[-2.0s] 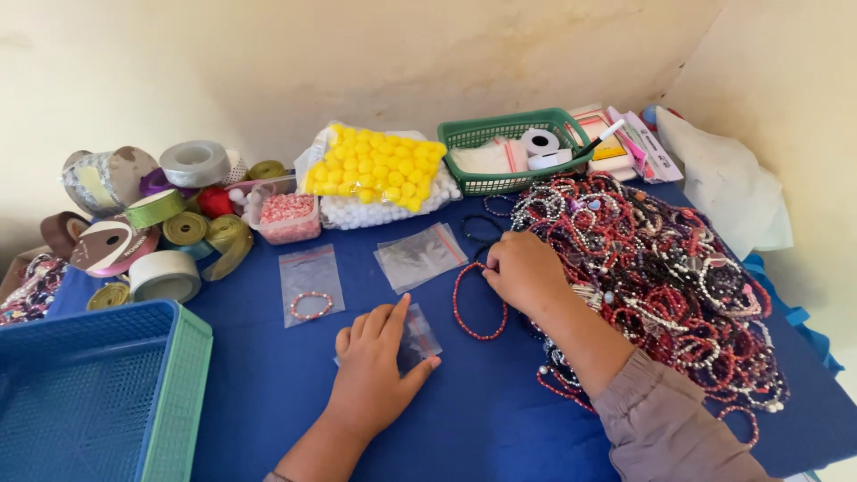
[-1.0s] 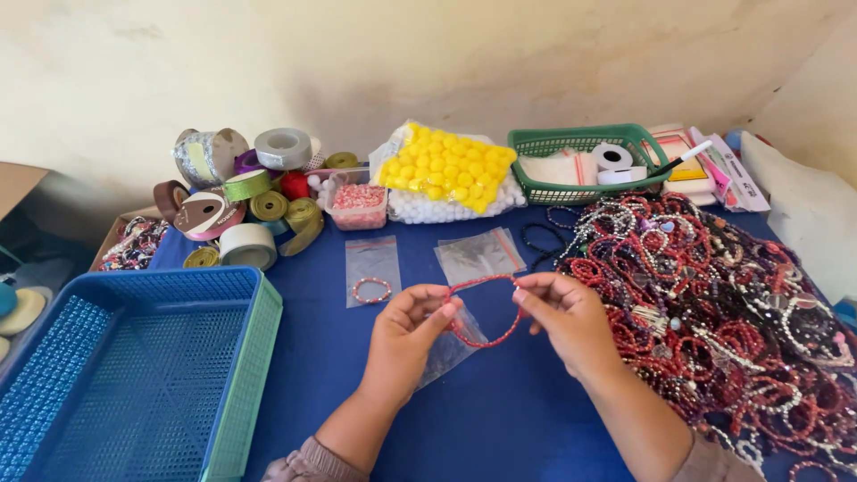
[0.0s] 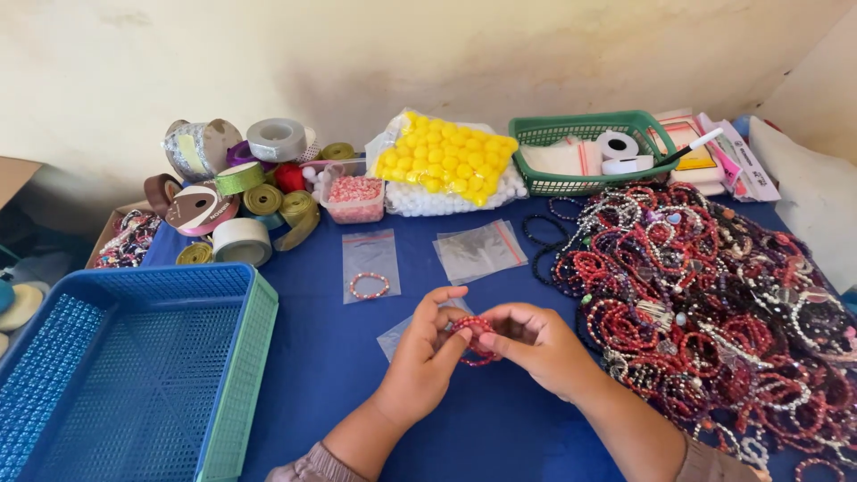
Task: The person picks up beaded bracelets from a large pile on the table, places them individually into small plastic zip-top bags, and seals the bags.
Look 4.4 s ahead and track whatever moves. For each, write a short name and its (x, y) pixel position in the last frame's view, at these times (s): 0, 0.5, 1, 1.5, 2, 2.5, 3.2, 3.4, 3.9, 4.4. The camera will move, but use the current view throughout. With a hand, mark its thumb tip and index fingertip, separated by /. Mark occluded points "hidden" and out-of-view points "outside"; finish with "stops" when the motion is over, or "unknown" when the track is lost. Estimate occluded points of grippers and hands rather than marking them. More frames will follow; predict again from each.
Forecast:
red beaded bracelet: (474, 340) (486, 325) (500, 304) (502, 305) (489, 316) (484, 316) (486, 307) (483, 300) (471, 295) (468, 326)
small clear zip-top bag: (408, 335) (408, 335) (456, 320) (469, 321) (474, 323) (474, 326) (477, 345) (476, 335) (461, 309) (467, 315)
left hand: (467, 333)/(465, 291) (473, 332)/(469, 301) (485, 356)/(437, 285) (495, 357)/(461, 282) (498, 357)/(472, 284) (494, 348)/(478, 284) (471, 290)/(481, 281) (463, 288)/(471, 282) (444, 262)/(453, 259) (465, 286)/(470, 274)
right hand: (486, 337)/(477, 325) (505, 315)/(496, 311) (516, 295)/(509, 290) (521, 296)/(514, 291) (506, 306)/(515, 302) (496, 309)/(505, 307) (488, 292)/(496, 286) (488, 290)/(492, 283) (481, 289)/(477, 275) (486, 289)/(474, 286)

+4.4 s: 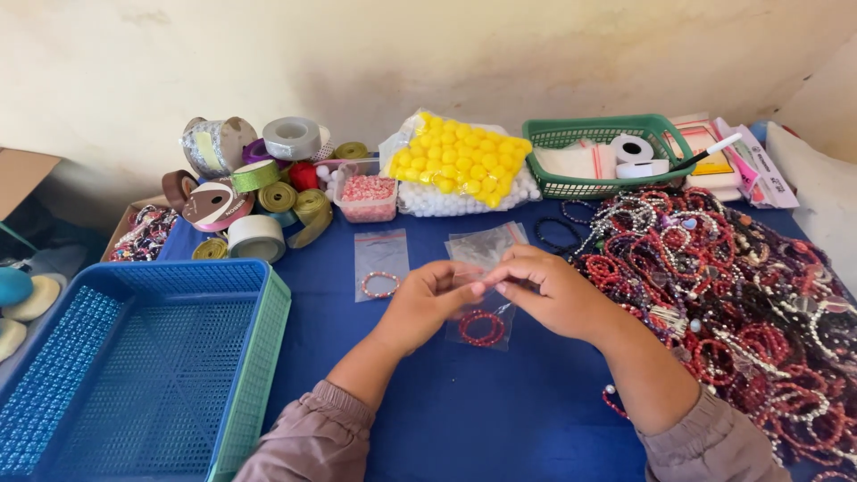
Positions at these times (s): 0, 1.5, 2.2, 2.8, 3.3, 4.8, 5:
left hand: (478, 287)/(482, 274) (478, 281)/(480, 275) (481, 287)/(482, 282) (477, 284)/(481, 281) (479, 285)/(481, 281) (459, 273)/(462, 275) (456, 271)/(462, 268)
right hand: (499, 290)/(487, 287) (501, 275)/(495, 276) (497, 281)/(491, 281) (496, 281)/(493, 282) (494, 281)/(491, 281) (500, 276)/(498, 276) (506, 269)/(497, 268)

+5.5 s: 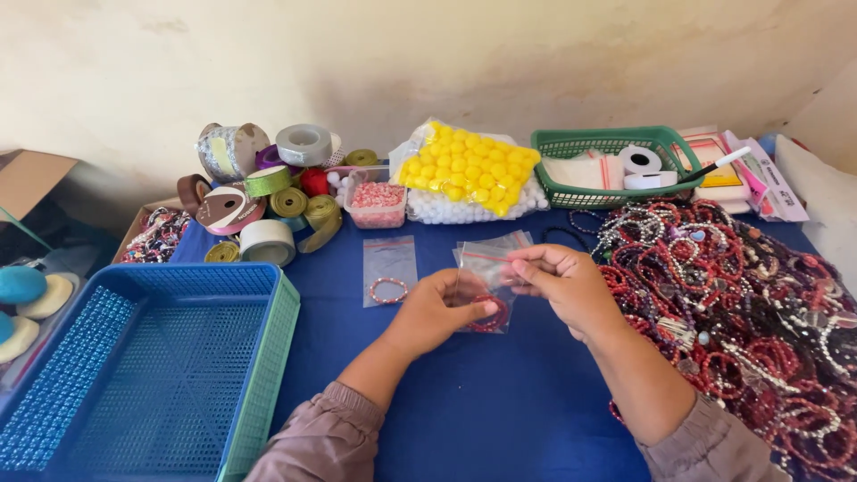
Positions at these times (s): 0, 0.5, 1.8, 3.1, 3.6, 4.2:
red beaded bracelet: (486, 313) (462, 303) hidden (400, 286) stops
small clear zip-top bag: (486, 291) (467, 276) (407, 259) (399, 270) stops
small clear zip-top bag: (498, 245) (498, 245) (498, 245) (529, 270) (528, 313) (514, 364)
left hand: (489, 307)/(486, 288) (460, 279)/(464, 268) (415, 265)/(397, 233) (524, 296)/(514, 286) (501, 325)/(494, 324) (486, 370)/(488, 345)
right hand: (521, 263)/(510, 258) (492, 269)/(508, 257) (442, 259)/(446, 243) (550, 300)/(554, 284) (580, 305)/(582, 290) (517, 327)/(512, 296)

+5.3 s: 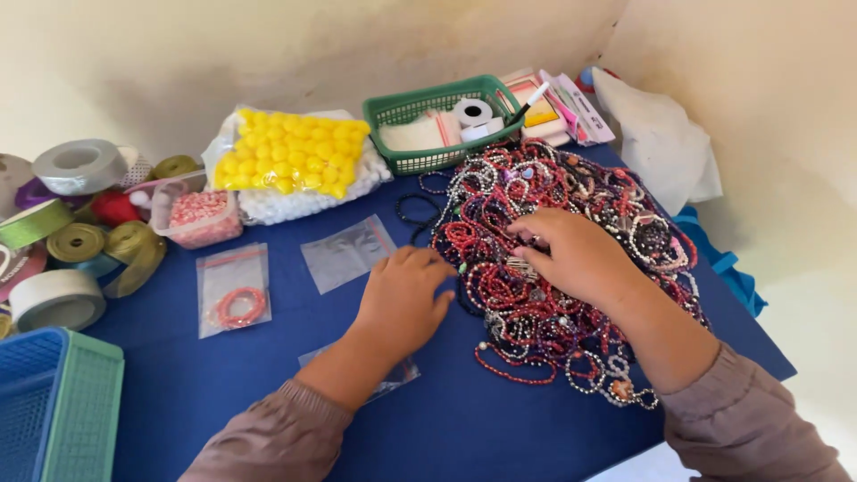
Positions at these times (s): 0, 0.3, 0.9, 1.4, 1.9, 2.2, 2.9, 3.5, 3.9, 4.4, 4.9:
dark purple beaded bracelet: hidden hidden hidden (507, 211) (509, 185) (491, 220) (350, 286) (336, 334) (345, 334) (357, 328) (390, 306)
left hand: (449, 297)/(451, 276) (478, 274)/(474, 246) (495, 253)/(497, 219) (489, 209)/(481, 208) (478, 169)/(490, 174) (463, 211)/(471, 225) (308, 287)/(303, 256) (341, 349)/(339, 306) (330, 331)/(337, 302) (340, 331)/(335, 301) (345, 333)/(323, 293)
right hand: (519, 255)/(515, 232) (502, 280)/(516, 256) (519, 245)/(517, 235) (542, 210)/(531, 206) (546, 194)/(541, 180) (516, 215)/(510, 206) (376, 288)/(369, 260) (349, 331)/(342, 314) (362, 330)/(355, 307) (369, 319)/(361, 303) (392, 294)/(387, 281)

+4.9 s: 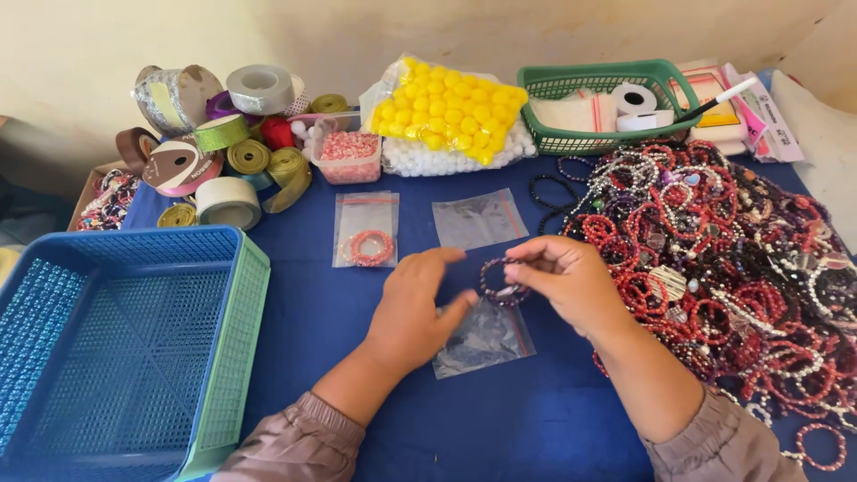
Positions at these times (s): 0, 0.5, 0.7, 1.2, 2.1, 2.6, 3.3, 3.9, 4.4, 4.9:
small clear zip-top bag: (482, 340) (485, 323) (469, 324) (461, 330) (460, 269) (465, 267) (478, 301) (488, 307) (480, 301) (472, 290)
dark purple beaded bracelet: (505, 281) (522, 269) (519, 276) (518, 276) (516, 277) (516, 277) (516, 277) (516, 277) (516, 277) (527, 283)
left hand: (472, 298)/(458, 255) (497, 354)/(485, 296) (472, 352)/(469, 276) (466, 313)/(455, 251) (487, 312)/(474, 302) (473, 299)/(466, 302) (491, 337)/(479, 270) (508, 344)/(488, 267) (500, 329)/(484, 271) (493, 323)/(475, 258)
right hand: (513, 270)/(509, 257) (526, 261)/(525, 251) (516, 272)/(516, 257) (491, 294)/(490, 278) (485, 292)/(487, 296) (484, 298)/(485, 299) (500, 290)/(497, 284) (489, 292)/(490, 290) (502, 280)/(493, 274) (520, 278)/(525, 260)

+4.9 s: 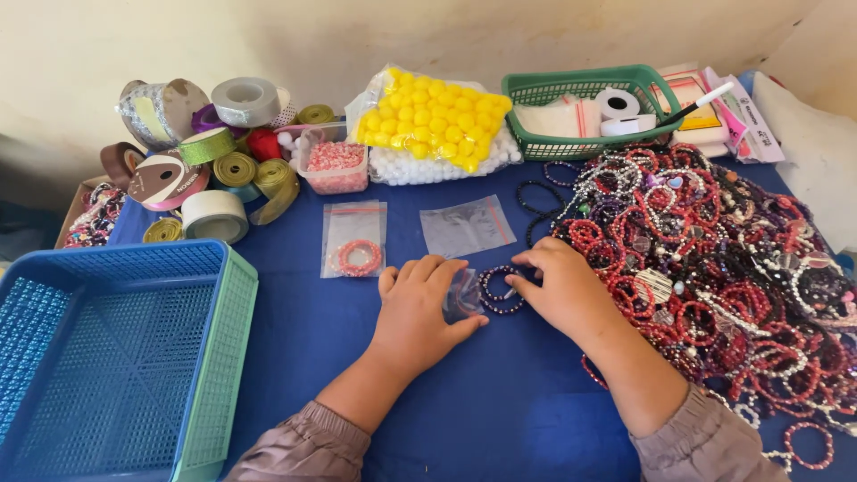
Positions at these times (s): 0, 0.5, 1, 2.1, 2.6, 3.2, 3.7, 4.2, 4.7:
small clear zip-top bag: (462, 295) (463, 295) (460, 292) (464, 300) (449, 295) (435, 317) stops
dark purple beaded bracelet: (502, 289) (517, 275) (491, 279) (493, 294) (499, 295) (486, 297) (488, 288) (485, 293) (499, 274)
left hand: (481, 327)/(462, 263) (483, 329)/(459, 258) (487, 324)/(462, 260) (488, 334)/(468, 267) (493, 308)/(474, 261) (474, 285)/(471, 263) (473, 286)/(468, 258) (471, 282)/(467, 264) (485, 328)/(462, 252)
right hand: (508, 282)/(514, 264) (534, 260)/(530, 254) (514, 267)/(510, 261) (496, 291)/(488, 269) (506, 280)/(496, 271) (492, 305)/(489, 288) (507, 275)/(501, 273) (485, 327)/(485, 297) (508, 290)/(507, 275)

